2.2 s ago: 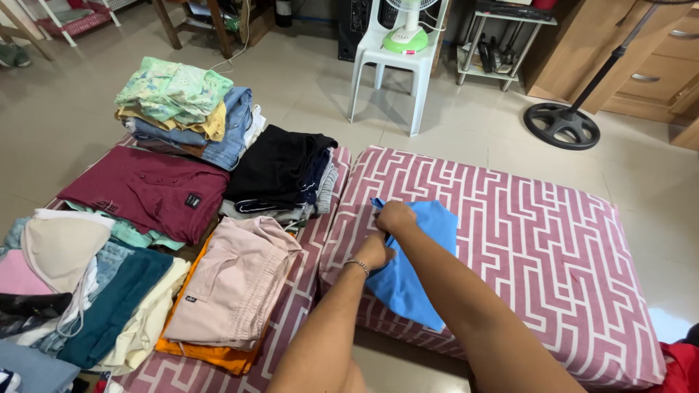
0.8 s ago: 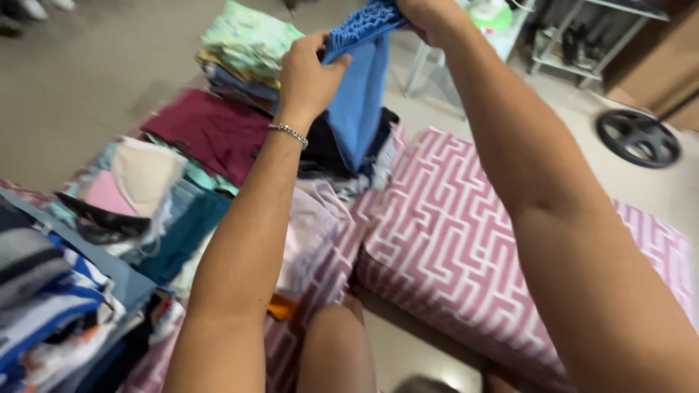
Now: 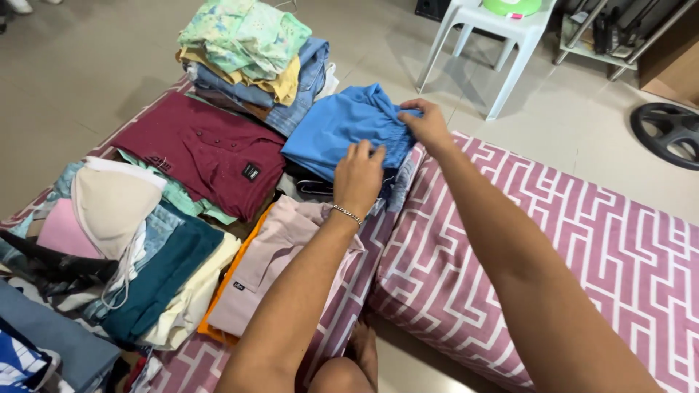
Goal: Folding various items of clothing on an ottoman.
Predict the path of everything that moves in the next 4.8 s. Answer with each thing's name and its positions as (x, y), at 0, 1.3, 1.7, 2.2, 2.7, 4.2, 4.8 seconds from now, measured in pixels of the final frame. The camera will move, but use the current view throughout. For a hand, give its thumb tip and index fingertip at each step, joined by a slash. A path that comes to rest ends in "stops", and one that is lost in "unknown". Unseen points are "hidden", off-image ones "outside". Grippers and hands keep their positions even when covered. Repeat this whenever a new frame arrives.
blue shorts: (347, 131) (329, 127) stops
red shorts: outside outside outside outside outside (358, 290) (513, 285)
left hand: (378, 164)/(382, 146) (581, 359)/(575, 351) outside outside outside/(651, 386) (266, 353)/(270, 331) (423, 236)/(419, 234)
right hand: (399, 116)/(402, 107) outside outside outside outside (396, 258)/(400, 259) outside

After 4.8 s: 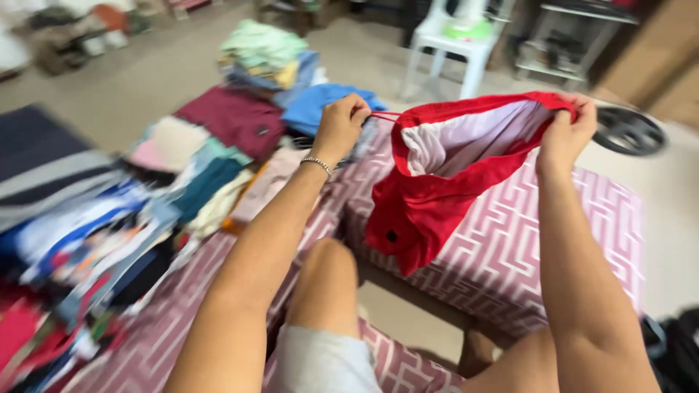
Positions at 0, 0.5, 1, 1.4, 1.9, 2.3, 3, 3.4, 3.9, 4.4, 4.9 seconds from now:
red shorts: (448, 180) (444, 211) (440, 213) (452, 213) (445, 219) (445, 218) (447, 221) (444, 220) (442, 218) (447, 214) (448, 249)
left hand: (367, 111)/(366, 112) (430, 150)/(426, 158) (454, 166)/(443, 169) (445, 164)/(436, 170) (459, 195)/(457, 190) (444, 185)/(443, 172) (469, 192)/(467, 199) (473, 189)/(460, 183) (474, 222)/(458, 221) (474, 233)/(481, 209) (466, 198)/(476, 197)
right hand: (562, 109)/(562, 99) (501, 193)/(508, 184) (441, 201)/(446, 185) (439, 206)/(446, 210) (467, 186)/(465, 197) (452, 217)/(456, 225) (479, 190)/(470, 195) (479, 191)/(472, 200) (485, 190)/(476, 199) (499, 181)/(487, 179) (475, 194)/(461, 201)

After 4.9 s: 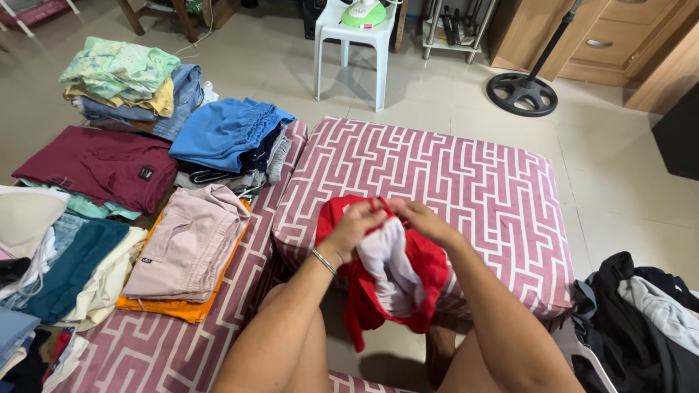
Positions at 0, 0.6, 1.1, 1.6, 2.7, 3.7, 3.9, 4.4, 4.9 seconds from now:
red shorts: (384, 267) (384, 261) (415, 253) (398, 254) (400, 227) (418, 179) (425, 213) (519, 180) (448, 195)
left hand: (387, 215)/(398, 212) (357, 219)/(366, 190) (348, 241)/(352, 231) (335, 213)/(323, 210) (305, 161)/(287, 159) (316, 74)/(310, 85) (350, 106)/(326, 109) (440, 147)/(429, 164) (356, 235)/(352, 241)
right hand: (397, 205)/(387, 213) (426, 200)/(407, 203) (495, 184)/(474, 178) (506, 218)/(499, 202) (541, 172)/(529, 171) (591, 113)/(581, 117) (588, 137)/(584, 137) (576, 26)/(571, 12) (399, 185)/(412, 155)

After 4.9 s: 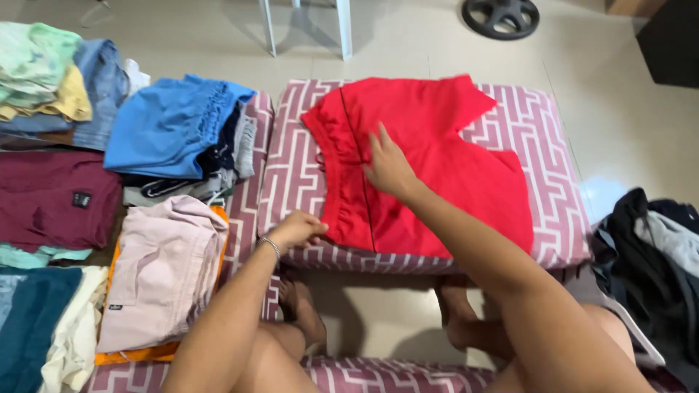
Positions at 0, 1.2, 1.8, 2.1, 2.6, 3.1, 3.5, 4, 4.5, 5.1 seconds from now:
red shorts: (421, 169) (402, 171) (401, 180) (407, 199) (410, 209) (400, 174) (382, 179) (381, 172) (379, 171) (375, 171)
left hand: (327, 232)/(323, 239) (310, 223)/(303, 223) (308, 230)/(313, 220) (315, 260)/(320, 253) (330, 279)/(322, 268) (306, 211)/(304, 208) (294, 198)/(285, 199) (344, 237)/(333, 214) (330, 239)/(336, 215) (314, 232)/(319, 204)
right hand: (365, 167)/(374, 130) (496, 247)/(495, 247) (513, 245)/(513, 233) (552, 273)/(539, 265) (578, 206)/(572, 205) (447, 88)/(447, 84) (432, 115)/(439, 99) (467, 184)/(469, 187) (447, 191)/(452, 176) (431, 213)/(433, 182)

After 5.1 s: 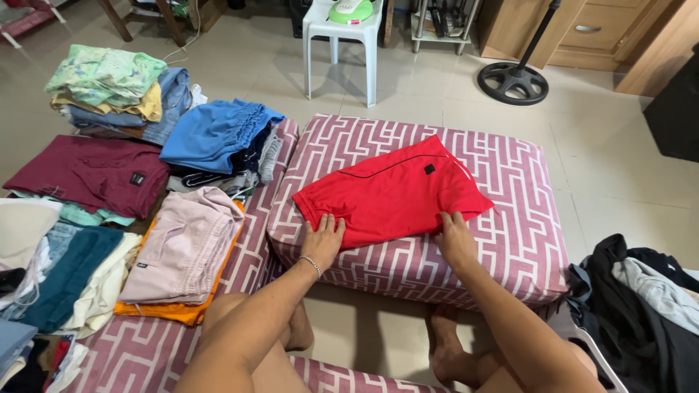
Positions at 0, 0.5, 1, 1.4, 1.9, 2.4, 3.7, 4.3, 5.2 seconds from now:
red shorts: (391, 194) (392, 194) (392, 217) (392, 262) (383, 236) (385, 224) (423, 227) (430, 222) (354, 227)
left hand: (330, 241)/(338, 217) (328, 231)/(333, 210) (320, 208)/(315, 194) (320, 207)/(316, 204) (313, 197)/(305, 197) (320, 208)/(302, 216) (444, 201)/(431, 211) (400, 244)/(393, 233) (316, 197)/(294, 194)
right hand: (437, 239)/(442, 211) (451, 230)/(449, 217) (481, 199)/(481, 192) (468, 215)/(478, 212) (422, 195)/(436, 189) (436, 238)/(462, 210) (452, 330)/(459, 320) (457, 239)/(465, 254) (400, 201)/(417, 198)

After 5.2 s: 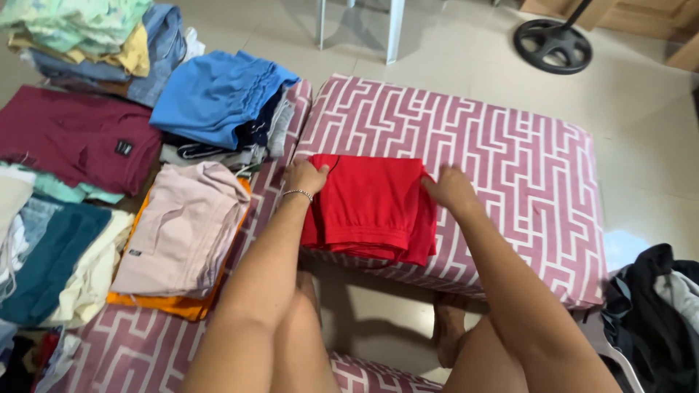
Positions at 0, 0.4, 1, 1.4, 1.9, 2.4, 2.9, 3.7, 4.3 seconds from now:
red shorts: (369, 207) (364, 196) (359, 191) (251, 55) (204, 68) (215, 76) (215, 76) hidden hidden
left hand: (323, 164)/(298, 158) (336, 202)/(309, 205) (339, 179)/(335, 179) (238, 71)/(230, 63) (229, 89)/(235, 93) (286, 151)/(289, 157) (372, 200)/(371, 204) (492, 273)/(484, 271) (484, 269)/(474, 269)
right hand: (423, 178)/(443, 175) (394, 173)/(422, 202) (399, 184)/(400, 186) (304, 19)/(306, 15) (254, 63)/(268, 36) (329, 134)/(352, 102) (486, 230)/(493, 226) (676, 310)/(681, 311) (637, 346)/(666, 338)

